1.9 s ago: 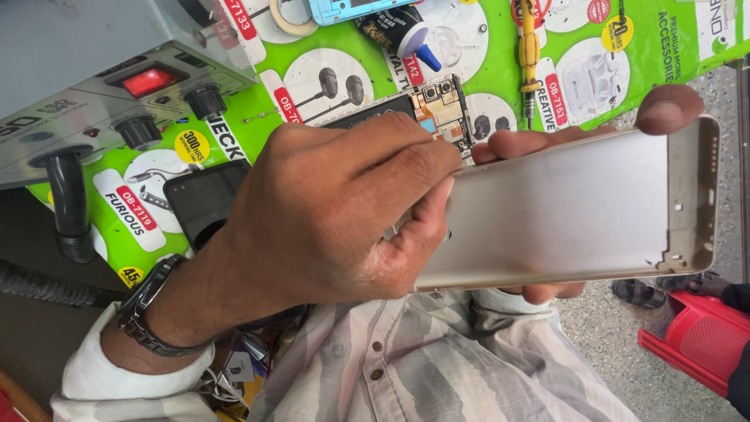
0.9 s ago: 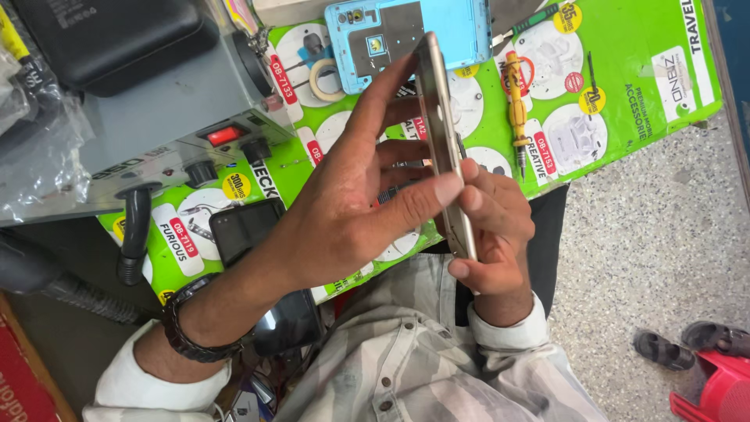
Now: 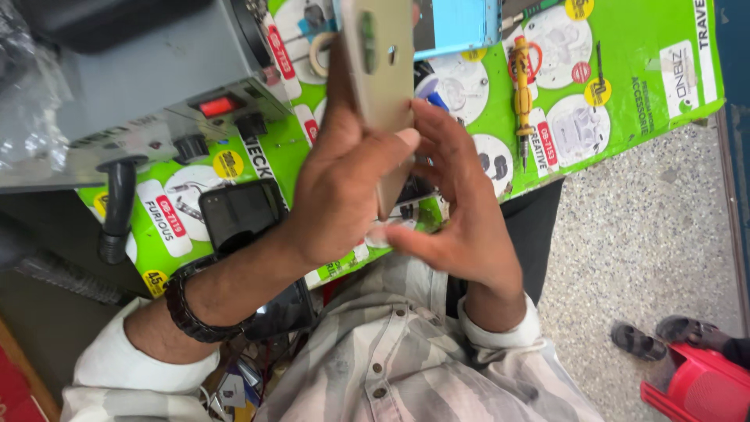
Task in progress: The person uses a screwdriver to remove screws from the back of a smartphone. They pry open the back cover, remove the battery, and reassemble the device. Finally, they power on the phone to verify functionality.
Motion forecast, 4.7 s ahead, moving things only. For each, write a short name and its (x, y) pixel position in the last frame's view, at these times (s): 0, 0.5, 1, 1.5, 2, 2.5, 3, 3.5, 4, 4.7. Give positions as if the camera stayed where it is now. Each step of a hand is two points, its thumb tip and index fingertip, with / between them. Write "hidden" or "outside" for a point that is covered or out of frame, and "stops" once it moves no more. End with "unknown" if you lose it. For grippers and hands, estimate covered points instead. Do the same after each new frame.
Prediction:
gold phone back cover: (384, 100) (420, 182) (701, 122) (704, 114) (540, 98) (428, 91) (430, 74) (436, 60) (413, 150) (417, 149)
white-fronted smartphone: (412, 188) (412, 188) (410, 174) (424, 180) (426, 90) (395, 97) (419, 80) (419, 64) (408, 150) (389, 133)
left hand: (401, 146)/(383, 24) (324, 187)/(155, 92) (402, 215)/(388, 136) (419, 211)/(403, 166) (366, 78)/(433, 39) (349, 86)/(434, 46) (444, 128)/(405, 32) (435, 129)/(407, 29) (404, 130)/(372, 4) (447, 129)/(418, 96)
right hand: (385, 237)/(428, 117) (470, 215)/(470, 169) (652, 174)/(736, 100) (641, 174)/(723, 83) (493, 196)/(553, 117) (411, 201)/(449, 130) (417, 206)/(444, 136) (443, 170)/(466, 107) (466, 173)/(436, 151) (441, 172)/(439, 141)

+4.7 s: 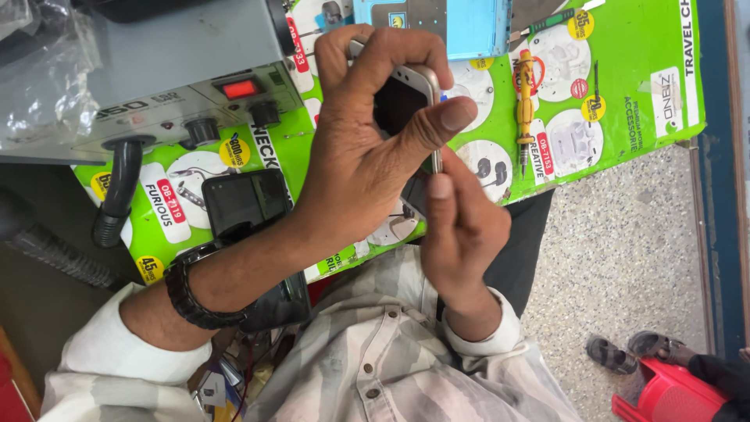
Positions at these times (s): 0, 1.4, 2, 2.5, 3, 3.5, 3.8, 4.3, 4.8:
gold phone back cover: (434, 147) (437, 154) (452, 165) (454, 169) (453, 190) (449, 167) (448, 174) (432, 137) (521, 100)
white-fronted smartphone: (407, 129) (408, 147) (415, 146) (418, 145) (422, 157) (426, 168) (418, 159) (427, 139) (515, 123)
left hand: (475, 125)/(445, 92) (464, 115)/(435, 99) (478, 143)/(458, 130) (476, 144)/(457, 129) (496, 177)/(471, 153) (475, 138)/(453, 121) (480, 150)/(455, 124) (446, 118)/(422, 98) (472, 130)/(474, 61)
right hand: (451, 171)/(449, 143) (431, 189)/(429, 132) (436, 184)/(460, 160) (446, 196)/(459, 167) (465, 194)/(460, 193) (466, 194)/(452, 161) (459, 195)/(449, 169) (452, 173)/(472, 152) (532, 150)/(526, 131)

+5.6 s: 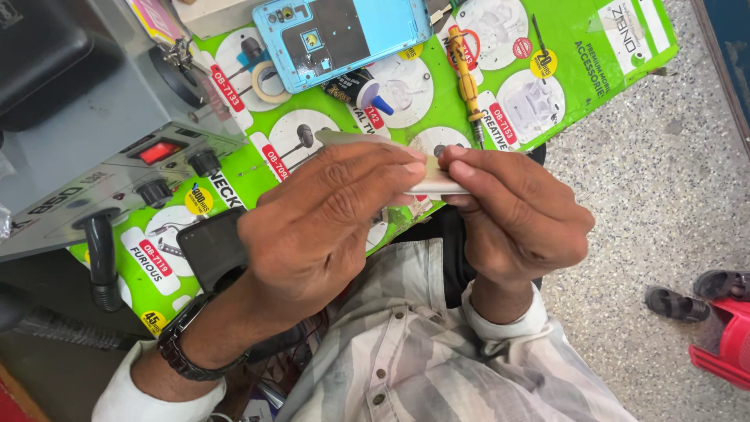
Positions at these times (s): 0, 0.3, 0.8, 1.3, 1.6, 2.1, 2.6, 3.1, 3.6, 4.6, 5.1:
gold phone back cover: (431, 176) (423, 190) (440, 166) (413, 146) (435, 159) (431, 209) (429, 206) (381, 199) (334, 191) (297, 168) (294, 165)
white-fronted smartphone: (422, 186) (415, 194) (435, 170) (409, 150) (431, 161) (424, 211) (427, 208) (335, 132) (352, 157) (308, 139) (302, 138)
left hand: (394, 189)/(409, 163) (417, 199)/(416, 165) (409, 196)/(406, 145) (378, 159)/(377, 137) (365, 148)/(377, 127) (431, 229)/(429, 182) (422, 210)/(415, 192) (254, 133)/(238, 53) (282, 84)/(356, 104) (369, 144)/(216, 70) (367, 143)/(206, 75)
right hand: (446, 177)/(461, 156) (425, 193)/(443, 169) (505, 178)/(501, 152) (458, 151)/(476, 118) (480, 176)/(486, 143) (431, 212)/(445, 187) (403, 205)/(434, 177) (433, 172)/(430, 111) (395, 245)/(418, 182) (369, 212)/(394, 178) (362, 206)/(386, 174)

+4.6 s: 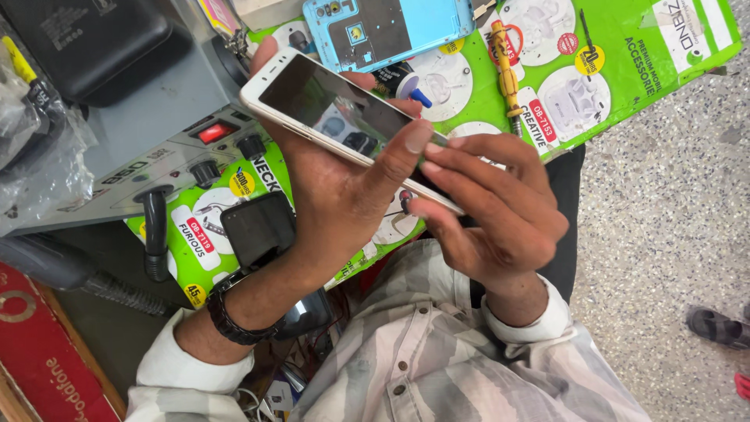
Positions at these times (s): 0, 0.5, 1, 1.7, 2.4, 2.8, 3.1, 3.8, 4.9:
white-fronted smartphone: (357, 127) (353, 125) (361, 112) (384, 147) (384, 147) (382, 176) (360, 165) (362, 173) (363, 179)
left hand: (414, 134)/(282, 62) (412, 132)/(273, 66) (348, 85)/(382, 48) (412, 147)/(408, 87) (409, 139)/(410, 112) (305, 114)/(403, 109) (240, 52)/(390, 98) (251, 60)/(379, 85) (250, 76)/(363, 80)
right hand: (409, 198)/(435, 166) (403, 193)/(428, 163) (488, 204)/(466, 148) (451, 141)/(389, 148) (450, 135)/(391, 141) (443, 159)/(381, 180) (425, 146)/(354, 161) (427, 151)/(362, 164) (430, 155)/(360, 165)

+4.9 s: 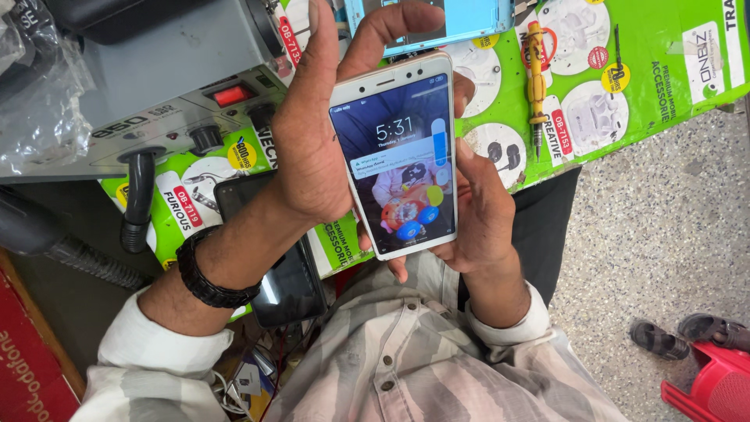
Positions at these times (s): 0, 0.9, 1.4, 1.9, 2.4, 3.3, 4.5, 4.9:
white-fronted smartphone: (398, 164) (398, 167) (402, 166) (402, 160) (395, 152) (421, 113) (441, 104) (426, 96)
left hand: (303, 22)/(424, 52) (306, 25)/(428, 58) (311, 20)/(430, 56) (319, 16)/(425, 62) (316, 17)/(416, 70) (348, 47)/(405, 58) (387, 43)/outside (373, 15)/outside
right hand: (467, 147)/(388, 148) (472, 155)/(401, 149) (475, 152)/(402, 147) (472, 145)/(401, 137) (462, 136)/(393, 123) (478, 127)/(414, 119) (501, 103)/(445, 86) (482, 85)/(417, 78)

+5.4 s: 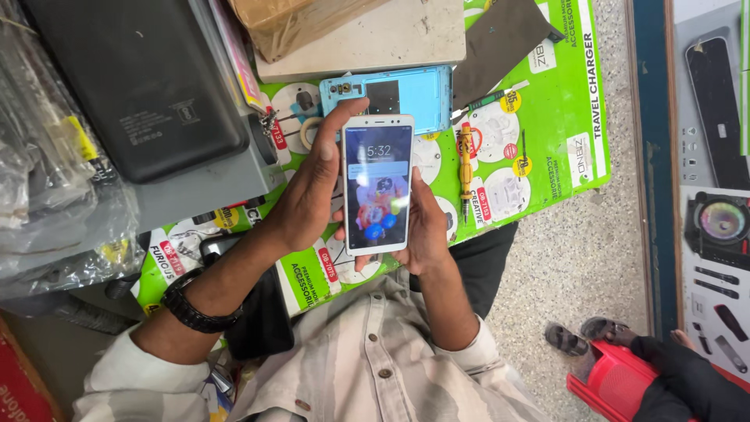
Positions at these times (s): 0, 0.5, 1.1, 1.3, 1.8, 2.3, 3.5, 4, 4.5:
gold phone back cover: hidden hidden (402, 173) (398, 181) (388, 181) (385, 184) (358, 144) (357, 134) (372, 164)
white-fronted smartphone: (377, 185) (374, 182) (399, 190) (395, 188) (387, 186) (382, 187) (369, 187) (371, 181) (372, 164)
left hand: (323, 146)/(364, 101) (342, 132)/(360, 98) (383, 186)/(392, 153) (383, 182)/(385, 159) (387, 192)/(382, 162) (386, 187)/(381, 168) (347, 152)/(339, 138) (351, 141)/(348, 110) (282, 112)/(395, 112)
right hand: (422, 170)/(356, 175) (418, 172)/(361, 172) (426, 198)/(405, 169) (436, 195)/(409, 167) (382, 193)/(399, 164) (378, 203)/(392, 169) (414, 196)/(350, 185) (411, 187)/(357, 188) (359, 201)/(412, 160)

